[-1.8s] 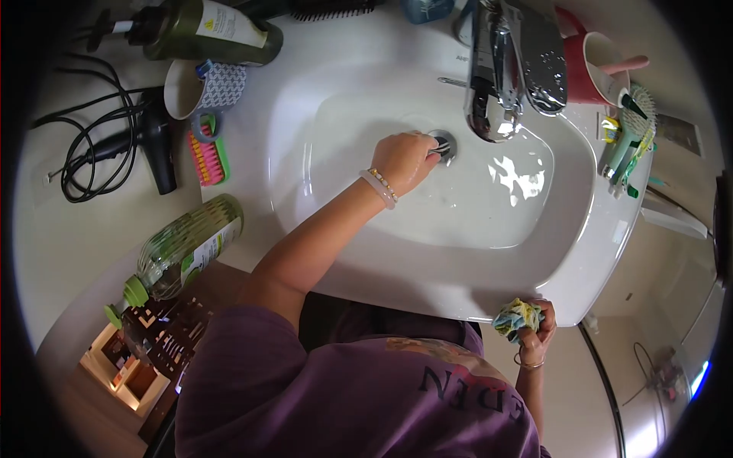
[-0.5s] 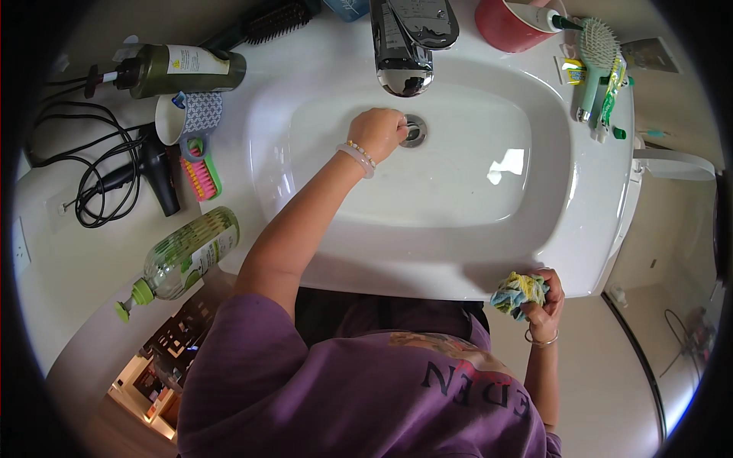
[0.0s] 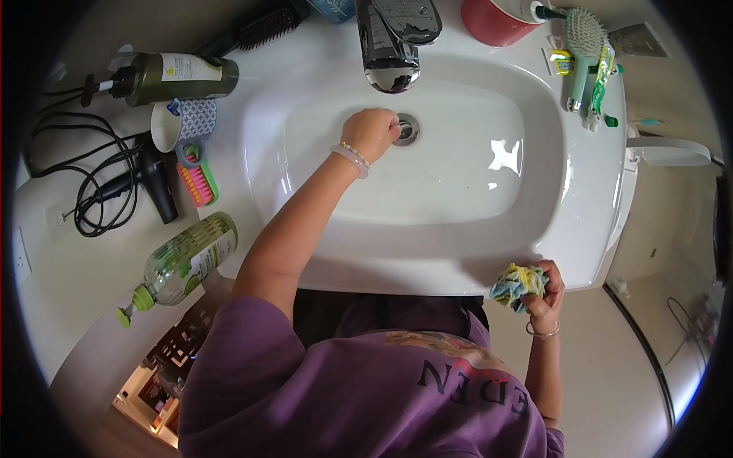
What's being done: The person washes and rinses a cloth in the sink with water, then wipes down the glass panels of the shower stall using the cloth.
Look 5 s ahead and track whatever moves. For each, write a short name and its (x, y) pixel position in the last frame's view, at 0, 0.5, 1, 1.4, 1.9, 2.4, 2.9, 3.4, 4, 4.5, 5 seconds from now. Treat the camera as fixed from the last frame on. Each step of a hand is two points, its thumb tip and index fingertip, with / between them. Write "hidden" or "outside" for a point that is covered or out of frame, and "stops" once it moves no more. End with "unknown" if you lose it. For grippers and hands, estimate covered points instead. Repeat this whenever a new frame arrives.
chrome drain stopper: (403, 128) (405, 129) (405, 128) (404, 128) (404, 128) (404, 125) (399, 121) (401, 127) (398, 124) (388, 124) (384, 124)
left hand: (398, 130)/(393, 129) (400, 132)/(394, 131) (401, 136)/(394, 134) (400, 139)/(390, 137) (400, 134)/(391, 135) (401, 130)/(391, 131) (395, 125)/(387, 126) (398, 133)/(392, 129) (389, 122)/(386, 123) (374, 124)/(375, 126) (372, 123)/(372, 126)

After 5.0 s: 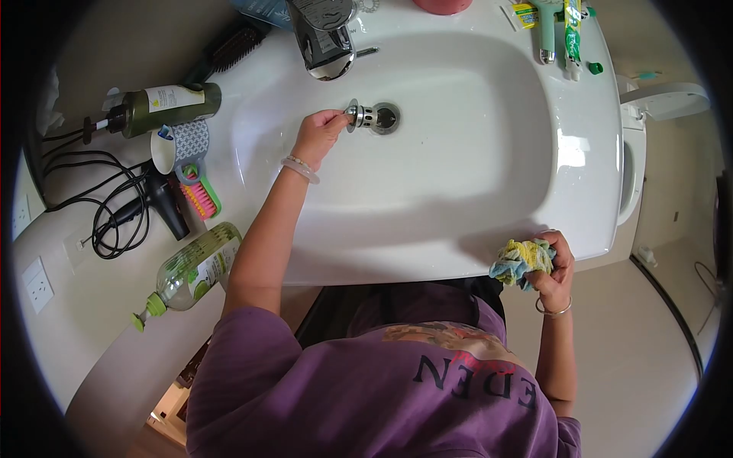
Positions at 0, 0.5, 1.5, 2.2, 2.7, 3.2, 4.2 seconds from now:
chrome drain stopper: (363, 116) (353, 116) (362, 119) (363, 116) (354, 113) (370, 119) (385, 116)
left hand: (350, 116)/(352, 120) (339, 117)/(342, 122) (354, 127)/(351, 120) (346, 123)/(351, 116) (337, 119)/(342, 125) (355, 122)/(359, 123) (386, 124)/(379, 116)

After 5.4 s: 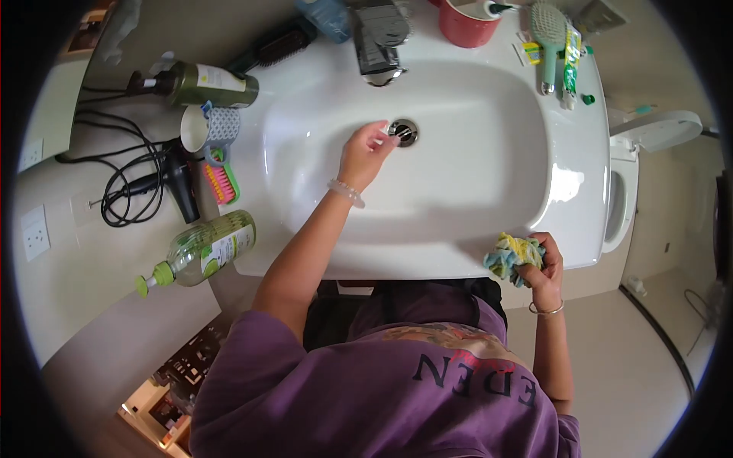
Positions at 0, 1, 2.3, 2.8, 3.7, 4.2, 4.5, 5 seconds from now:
yellow, green and blue cloth: (513, 256) (386, 151) (400, 101) (260, 151) (389, 146) (458, 124) (446, 170) (387, 135)
left hand: (401, 145)/(391, 127) (375, 130)/(401, 130) (298, 206)/(298, 193) (258, 226)/(261, 213) (296, 209)/(304, 194) (298, 211)/(306, 199) (324, 199)/(332, 188) (358, 136)/(344, 118)
right hand: (522, 267)/(526, 246) (438, 44)/(417, 42) (409, 80)/(410, 58) (266, 161)/(260, 139) (361, 126)/(351, 104) (523, 144)/(511, 136) (443, 233)/(434, 207) (373, 105)/(379, 91)

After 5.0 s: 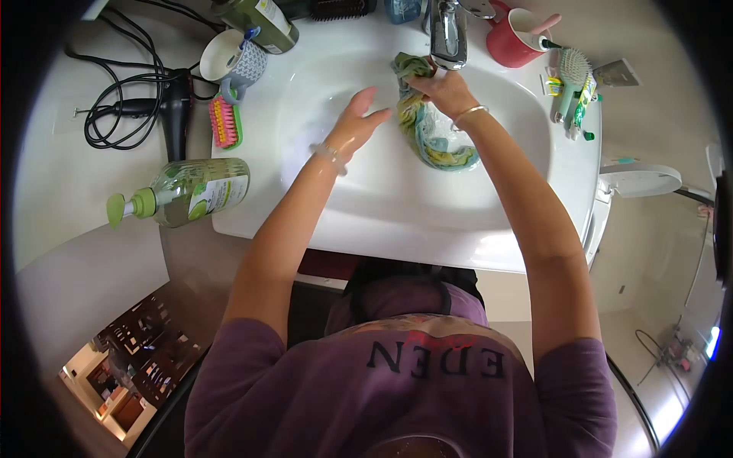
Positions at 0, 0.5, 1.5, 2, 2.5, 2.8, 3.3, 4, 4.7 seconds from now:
yellow, green and blue cloth: (418, 118) (455, 123) (419, 97) (475, 109) (418, 117) (432, 107) (471, 97) (432, 106) (420, 121)
left hand: (391, 111)/(376, 93) (451, 101)/(441, 89) (370, 87)/(367, 66) (447, 119)/(430, 109) (439, 88)/(447, 80) (427, 108)/(423, 93) (389, 81)/(380, 85) (443, 122)/(439, 101) (412, 84)/(427, 90)
right hand: (415, 87)/(421, 77) (504, 124)/(501, 109) (491, 90)/(482, 73) (528, 112)/(515, 93) (439, 99)/(453, 71) (454, 91)/(460, 84) (544, 95)/(546, 87) (468, 110)/(445, 120) (424, 87)/(425, 98)

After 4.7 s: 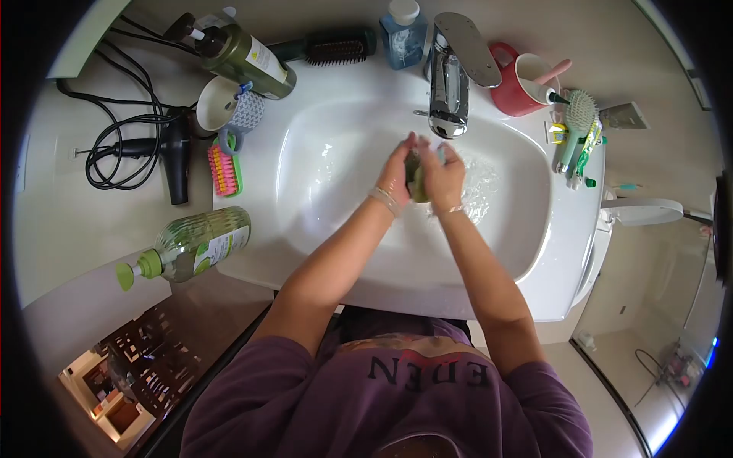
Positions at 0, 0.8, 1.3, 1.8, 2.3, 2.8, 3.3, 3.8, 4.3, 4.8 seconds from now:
yellow, green and blue cloth: (418, 176) (443, 164) (416, 221) (419, 220) (382, 220) (408, 232) (443, 213) (444, 224) (444, 235) hidden
chrome faucet lever: (470, 50) (464, 63) stops
left hand: (411, 135)/(427, 141) (460, 148)/(451, 144) (463, 267)/(466, 254) (423, 195)/(416, 204) (374, 191)/(369, 199) (429, 236)/(413, 230) (463, 221)/(449, 221) (469, 190)/(470, 210) (492, 247)/(468, 243) (487, 242)/(481, 239)
right hand: (423, 143)/(424, 152) (474, 168)/(473, 135) (438, 199)/(420, 207) (431, 180)/(424, 182) (420, 176)/(419, 165) (412, 209)/(394, 210) (456, 187)/(450, 189) (429, 222)/(440, 228) (419, 265)/(419, 257) (443, 269)/(434, 263)

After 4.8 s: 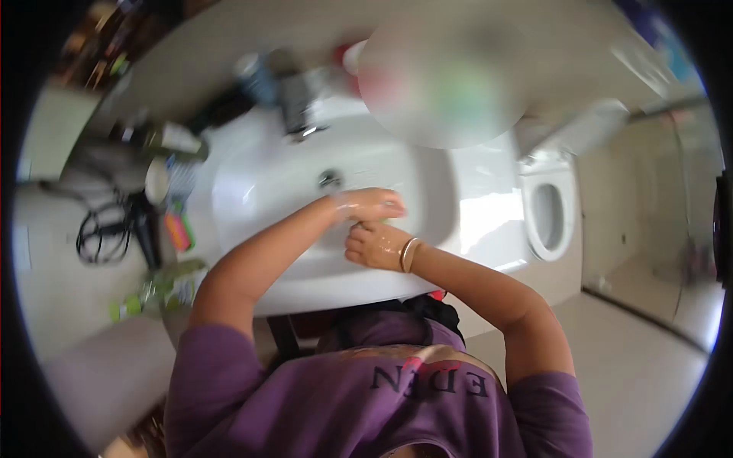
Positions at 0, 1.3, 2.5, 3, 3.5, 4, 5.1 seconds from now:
yellow, green and blue cloth: hidden (657, 291) (680, 311) (673, 307) (672, 307) (673, 307) (677, 302)
left hand: (398, 216)/(397, 217) (683, 254)/(683, 253) (666, 303)/(663, 301) (669, 276)/(667, 274) (668, 296)/(665, 294) (668, 281)/(665, 280) (674, 286)/(675, 271)
right hand: (366, 254)/(353, 251) (625, 335)/(626, 333) (684, 303)/(683, 302) (677, 300)/(676, 298) (676, 300)/(675, 299) (677, 299)/(676, 297) (679, 295)/(682, 294)

